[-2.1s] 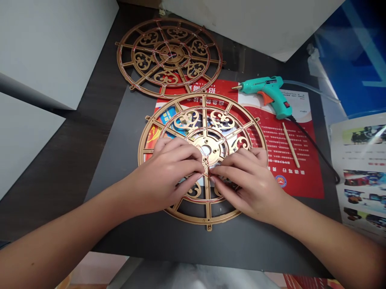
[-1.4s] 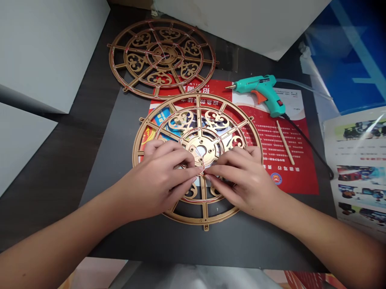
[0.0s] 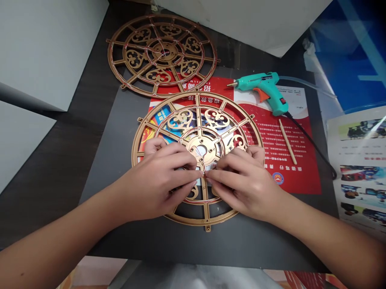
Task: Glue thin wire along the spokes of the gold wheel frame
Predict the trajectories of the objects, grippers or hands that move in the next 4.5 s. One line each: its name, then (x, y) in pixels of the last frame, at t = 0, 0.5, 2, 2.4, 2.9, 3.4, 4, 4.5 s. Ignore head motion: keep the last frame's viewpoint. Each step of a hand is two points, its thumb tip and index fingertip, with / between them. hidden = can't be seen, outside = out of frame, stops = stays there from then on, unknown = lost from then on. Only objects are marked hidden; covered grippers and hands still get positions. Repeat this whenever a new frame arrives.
left hand: (193, 178)/(200, 182) (194, 176)/(199, 179) (192, 173)/(199, 175) (189, 170)/(194, 171) (191, 170)/(194, 174) (189, 169)/(194, 173) (190, 168)/(195, 174) (192, 168)/(196, 174)
right hand: (211, 177)/(208, 179) (209, 180)/(207, 180) (216, 166)/(203, 162) (213, 164)/(200, 164) (210, 164)/(203, 169) (208, 167)/(201, 174) (207, 164)/(200, 161) (208, 166)/(202, 170)

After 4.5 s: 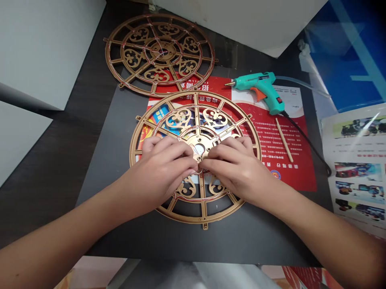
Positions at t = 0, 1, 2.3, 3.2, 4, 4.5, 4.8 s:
left hand: (191, 166)/(195, 173) (193, 171)/(194, 176) (187, 175)/(188, 180) (189, 176)/(191, 181) (190, 183)/(193, 184) stops
right hand: (207, 164)/(201, 168) (208, 174)/(201, 174) (208, 164)/(199, 167) (212, 167)/(202, 174) stops

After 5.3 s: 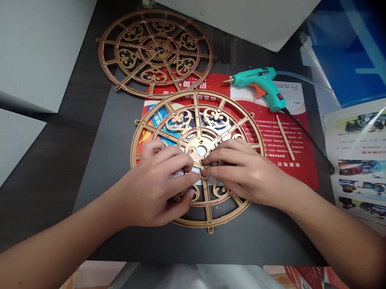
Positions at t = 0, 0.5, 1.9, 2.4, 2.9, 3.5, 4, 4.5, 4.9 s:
left hand: (190, 187)/(196, 185) (190, 188)/(203, 182) (190, 190)/(201, 183) (190, 188)/(200, 184) (190, 190)/(208, 183) (189, 189)/(202, 185) stops
right hand: (212, 173)/(205, 175) (213, 174)/(205, 175) (214, 181)/(207, 177) (212, 184)/(206, 179) (221, 182)/(211, 182) (219, 185)/(208, 184) (223, 182)/(213, 185) (219, 186)/(207, 182) (216, 186)/(206, 182)

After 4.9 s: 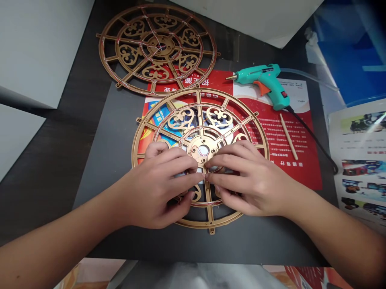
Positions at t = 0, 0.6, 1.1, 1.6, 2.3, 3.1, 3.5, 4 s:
right hand: (217, 185)/(207, 181) (227, 179)/(207, 182) (229, 177)/(210, 179) (223, 176)/(210, 179) (221, 177)/(210, 183) (216, 175)/(208, 178) (218, 174)/(208, 177) (222, 174)/(210, 183)

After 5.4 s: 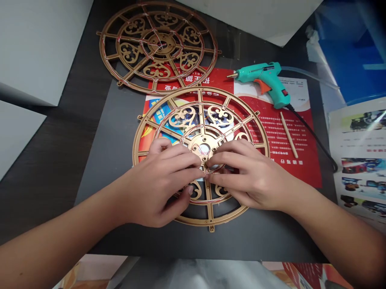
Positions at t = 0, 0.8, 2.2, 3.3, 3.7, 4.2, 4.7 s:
left hand: (188, 184)/(203, 181) (189, 182)/(199, 181) (193, 193)/(202, 185) (194, 195)/(205, 178) (194, 191)/(200, 182) stops
right hand: (220, 177)/(208, 179) (217, 183)/(207, 181) (216, 180)/(208, 180) (218, 180)/(209, 181) (214, 180)/(205, 179) (223, 177)/(212, 182) (296, 127)/(282, 133)

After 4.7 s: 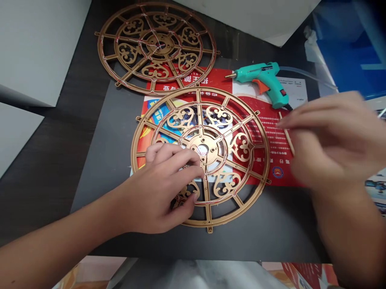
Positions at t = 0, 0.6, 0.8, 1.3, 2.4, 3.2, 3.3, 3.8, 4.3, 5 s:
teal hot glue gun: (263, 75) (263, 75) (264, 73) hidden (247, 152) (242, 153) (242, 153) (242, 154) (243, 154) (236, 155)
left hand: (191, 190)/(202, 183) (191, 188)/(203, 181) (191, 189)/(199, 181) (183, 177)/(186, 173) (183, 173)/(185, 174) (182, 173)/(183, 177) (182, 174)/(182, 178) (184, 179)/(184, 178) stops
right hand: (294, 127)/(280, 133) (275, 100)/(281, 78) (264, 94)/(272, 83) unknown

